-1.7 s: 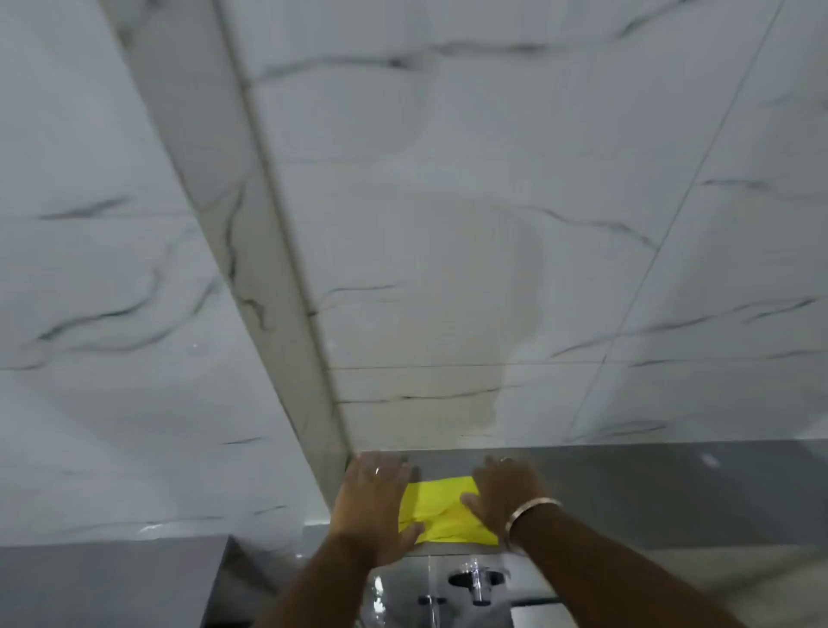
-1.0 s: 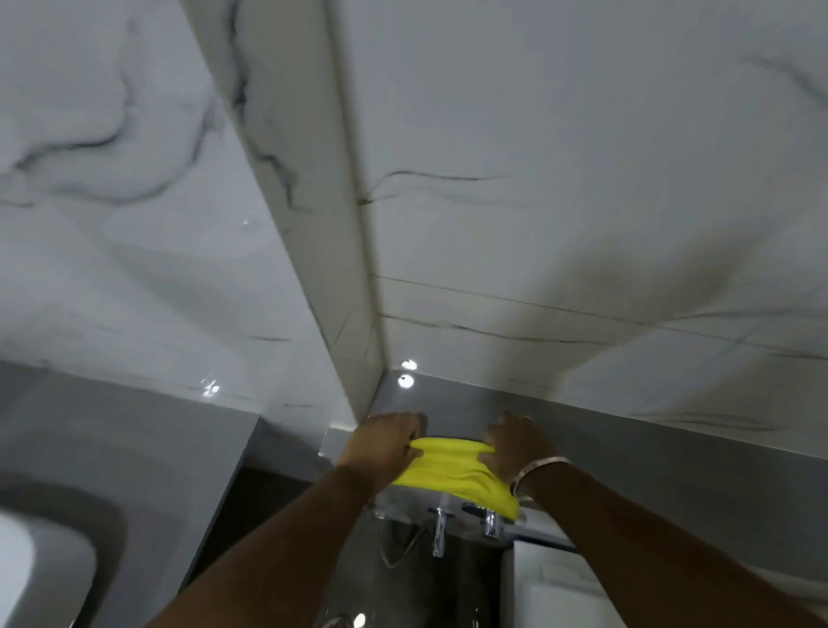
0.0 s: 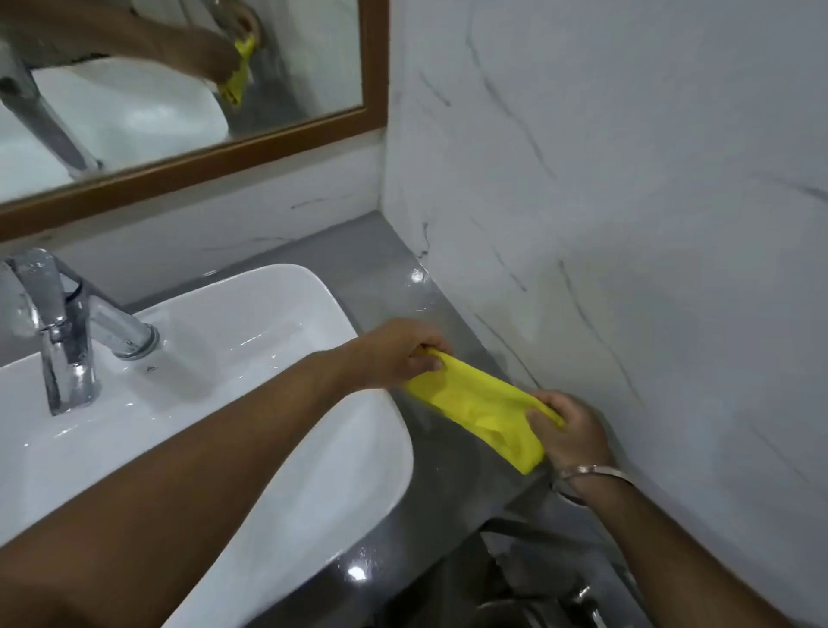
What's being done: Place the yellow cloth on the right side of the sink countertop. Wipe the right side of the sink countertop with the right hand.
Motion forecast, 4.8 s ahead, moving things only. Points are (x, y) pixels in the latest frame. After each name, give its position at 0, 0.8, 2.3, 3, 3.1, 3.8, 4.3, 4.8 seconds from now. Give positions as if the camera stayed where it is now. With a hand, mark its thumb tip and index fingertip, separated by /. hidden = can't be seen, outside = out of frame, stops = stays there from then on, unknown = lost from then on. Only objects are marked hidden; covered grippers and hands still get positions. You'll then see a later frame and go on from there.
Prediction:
yellow cloth: (481, 405) (443, 377) (423, 329) (389, 316) (407, 372) (473, 433) (498, 427) (498, 438)
left hand: (437, 361)/(444, 352) (389, 358)/(360, 284) (392, 360)/(362, 278) (391, 361)/(361, 278) (390, 359)/(361, 278) (389, 362)/(361, 277) (390, 362)/(362, 281) (390, 362)/(362, 286)
right hand: (524, 410)/(524, 396) (433, 384)/(432, 351) (401, 319)/(400, 292) (361, 322)/(354, 292) (362, 380)/(344, 349) (455, 426)/(436, 393) (480, 420)/(474, 386) (480, 429)/(470, 395)

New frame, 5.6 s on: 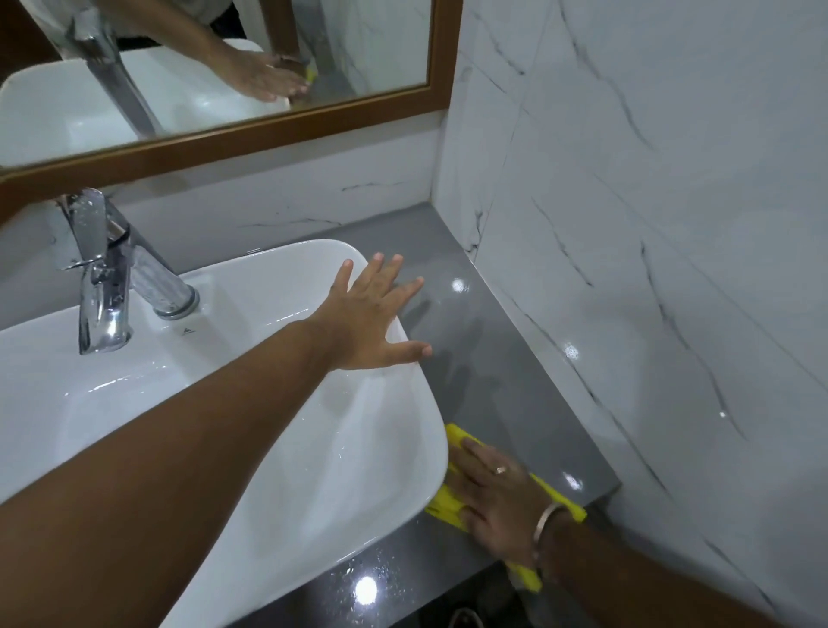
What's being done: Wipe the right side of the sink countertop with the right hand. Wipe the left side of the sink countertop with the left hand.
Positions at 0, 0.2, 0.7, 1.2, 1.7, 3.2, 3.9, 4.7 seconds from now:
yellow cloth: (498, 502) (511, 443) (522, 489) (478, 504) (415, 569) outside outside outside
left hand: (427, 348)/(416, 276) (426, 346)/(413, 277) (298, 512)/(272, 418) (216, 562)/(173, 485) (138, 619)/(100, 520) outside outside outside
right hand: (466, 491)/(447, 450) (469, 436)/(468, 390) (492, 485)/(497, 440) (446, 536)/(447, 486) (421, 621)/(409, 551) outside (163, 611)/(219, 496) outside/(32, 589)

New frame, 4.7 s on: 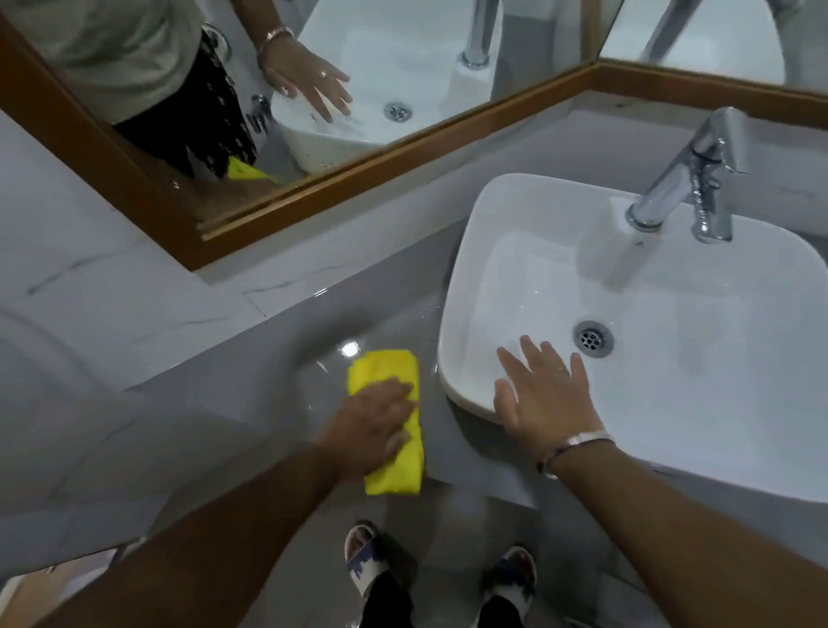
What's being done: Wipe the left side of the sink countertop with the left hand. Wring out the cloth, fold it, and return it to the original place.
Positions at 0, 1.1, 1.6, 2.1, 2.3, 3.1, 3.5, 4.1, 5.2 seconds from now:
yellow cloth: (388, 421) (394, 341) (338, 357) (322, 409) (212, 411) (330, 415) (259, 388) (370, 438) (364, 458)
left hand: (407, 430)/(404, 405) (428, 334)/(385, 296) (356, 346)/(321, 320) (331, 407)/(303, 365) (249, 397)/(212, 367) (372, 435)/(361, 381) (299, 387)/(273, 346) (369, 425)/(340, 395) (357, 525)/(335, 440)
right hand: (503, 383)/(502, 350) (508, 391)/(503, 375) (509, 388)/(507, 371) (429, 358)/(445, 313) (425, 360)/(428, 311) (418, 357)/(427, 314) (418, 356)/(425, 314) (462, 375)/(457, 327) (390, 464)/(390, 450)

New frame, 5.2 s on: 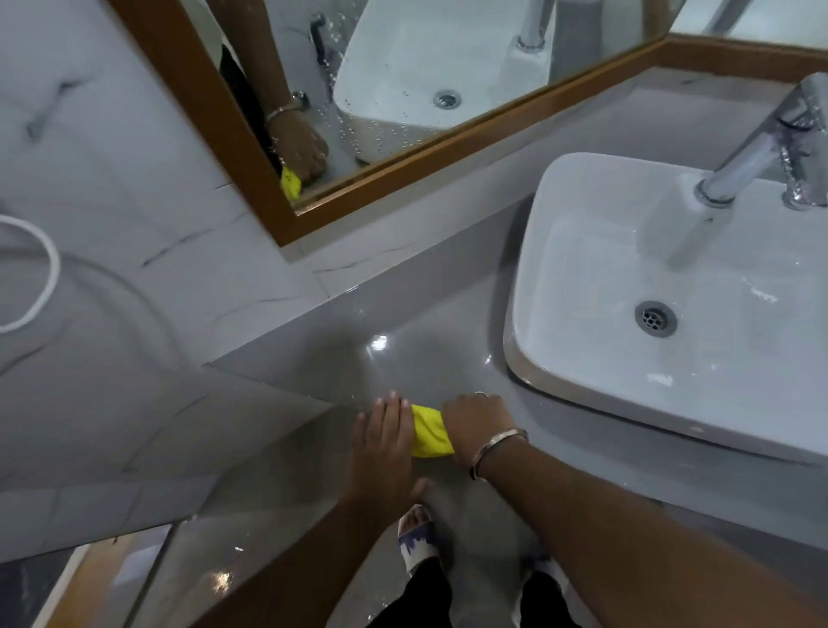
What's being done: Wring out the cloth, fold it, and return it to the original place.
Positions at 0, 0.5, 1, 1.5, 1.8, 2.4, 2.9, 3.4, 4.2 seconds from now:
yellow cloth: (431, 431) (638, 389) (797, 305) (789, 302) (759, 321) (822, 292) (777, 262) outside outside
left hand: (426, 494)/(400, 414) (608, 413)/(585, 323) (728, 297)/(726, 294) outside/(819, 327) (812, 336)/(783, 342) (707, 271)/(722, 249) (644, 314)/(679, 271) outside outside
right hand: (457, 436)/(457, 423) (660, 419)/(651, 415) (798, 345)/outside (796, 263)/(788, 265) (749, 284)/(744, 281) outside outside outside unknown

